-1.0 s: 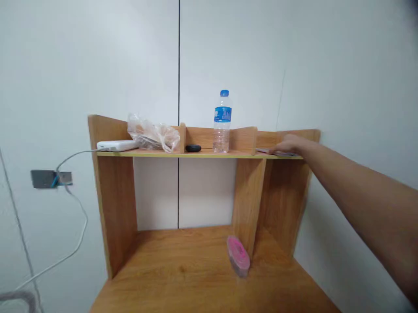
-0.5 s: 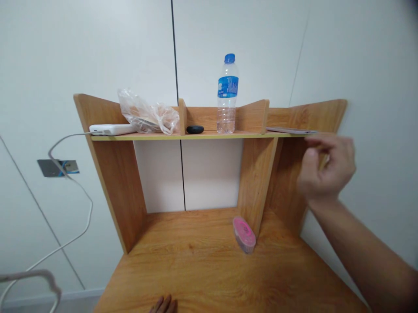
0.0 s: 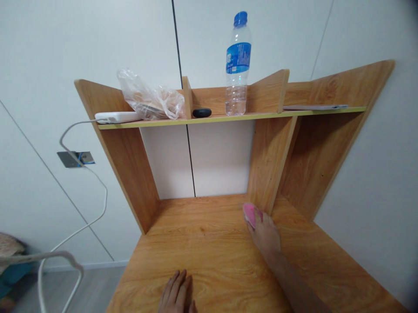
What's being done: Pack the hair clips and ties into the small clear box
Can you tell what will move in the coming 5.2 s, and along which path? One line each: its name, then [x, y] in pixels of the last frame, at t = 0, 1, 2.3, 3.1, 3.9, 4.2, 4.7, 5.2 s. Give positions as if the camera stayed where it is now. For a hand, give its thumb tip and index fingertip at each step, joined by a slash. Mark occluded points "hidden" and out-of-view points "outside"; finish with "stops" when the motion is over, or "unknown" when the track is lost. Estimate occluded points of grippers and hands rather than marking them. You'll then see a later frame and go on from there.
small clear box with hinged lid: [251, 217] [215, 282] [215, 289] [217, 288] [224, 287] stops
pink oval tray: [251, 213] [215, 279] [216, 285] [217, 284] [224, 288] stops
left hand: [185, 297]/[190, 277] [223, 298]/[209, 280] [224, 304]/[215, 277] [224, 303]/[216, 277] [224, 312]/[200, 262] [221, 310]/[208, 266] stops
right hand: [250, 221]/[253, 210] [224, 295]/[224, 295] unknown

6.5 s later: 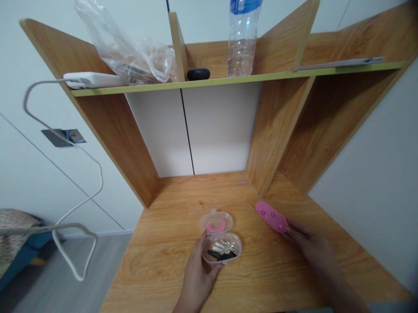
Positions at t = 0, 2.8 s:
pink oval tray: [272, 217] [294, 224]
right hand: [286, 227]/[284, 223] [263, 256]/[247, 239]

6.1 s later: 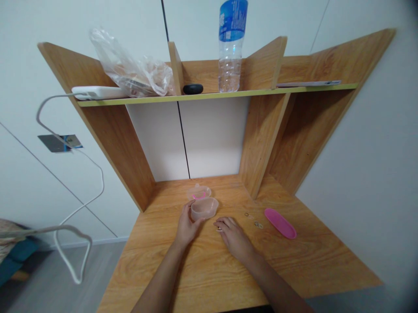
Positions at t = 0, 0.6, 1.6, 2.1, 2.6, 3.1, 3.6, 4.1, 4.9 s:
black hair clips: [229, 228] [226, 231] [217, 231] [218, 234] [222, 227] [226, 231] [224, 224] [206, 215] [205, 216]
ornate metal hair clips: hidden [213, 230] [208, 238] stops
long silver hair clips: [219, 230] [222, 239] [219, 249] stops
left hand: [204, 217]/[195, 201] [200, 220]/[193, 204] [201, 220]/[195, 204] [201, 220]/[195, 205] [202, 220]/[195, 205] stops
right hand: [222, 232]/[212, 227] [224, 234]/[220, 229] [228, 233]/[226, 232] [224, 233]/[222, 231] [225, 229]/[221, 227] [230, 234]/[226, 229] [229, 227]/[228, 230] [205, 213]/[205, 212] [216, 234]/[215, 239]

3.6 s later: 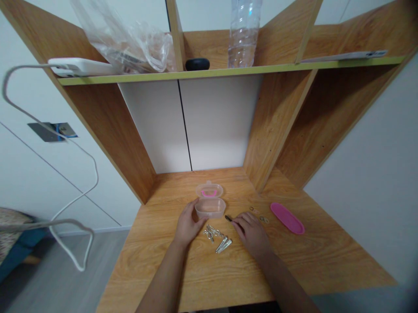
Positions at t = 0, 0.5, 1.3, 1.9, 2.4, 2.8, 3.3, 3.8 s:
black hair clips: [229, 219] [210, 209] stops
ornate metal hair clips: [212, 233] [212, 233] [210, 232] [208, 234] [210, 223] [211, 205] stops
right hand: [234, 222]/[232, 224] [209, 207]/[209, 206] [220, 229]/[219, 234] [212, 237]/[212, 238] [218, 226]/[214, 226] [218, 204]/[217, 204] [225, 255]/[221, 244] [225, 245]/[221, 241]

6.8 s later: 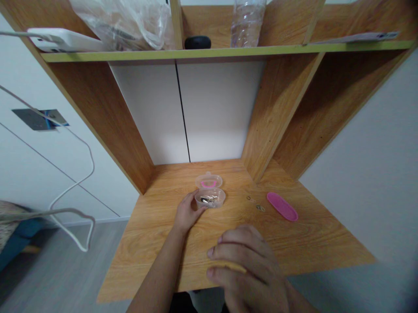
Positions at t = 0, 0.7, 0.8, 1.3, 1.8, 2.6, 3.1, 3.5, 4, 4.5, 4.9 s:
pink oval tray: [282, 206] [282, 206] [282, 206] [282, 206] [282, 206] [282, 206] [282, 206] [282, 206] [282, 206] [282, 206] [275, 197]
small black hair tie: [248, 197] [248, 197] [248, 197] [248, 197] [248, 197] [249, 197] [249, 197] [225, 190] [222, 193] [244, 208] [245, 208]
right hand: [220, 283]/[205, 287] [265, 208]/[265, 210] [268, 209]/[267, 209] [265, 210]/[264, 209] [260, 212]/[259, 211] [251, 194]/[250, 195] [249, 196]/[252, 198] [227, 189]/[225, 191] [223, 192]/[219, 193] [244, 204]/[241, 208] [270, 202]/[265, 197]

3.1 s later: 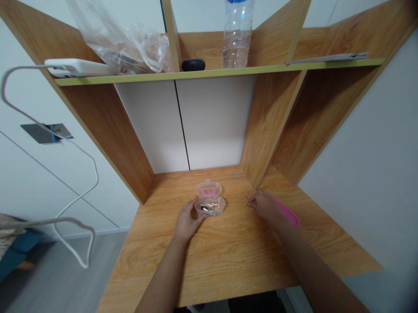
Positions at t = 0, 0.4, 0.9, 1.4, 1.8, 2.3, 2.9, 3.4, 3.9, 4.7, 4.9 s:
pink oval tray: [288, 214] [288, 214] [288, 214] [288, 214] [274, 204] [247, 199] [210, 203] [207, 203] [210, 202] stops
small black hair tie: [249, 203] [225, 197] [221, 200] [244, 215] stops
right hand: [249, 203]/[252, 204] [226, 197]/[224, 199] [222, 200]/[219, 200] [243, 212]/[241, 216] [270, 209]/[264, 204] [246, 204]/[246, 192] [213, 212]/[208, 205] [213, 216]/[206, 201] [217, 210]/[208, 196] [265, 213]/[265, 210] [270, 221]/[268, 219]

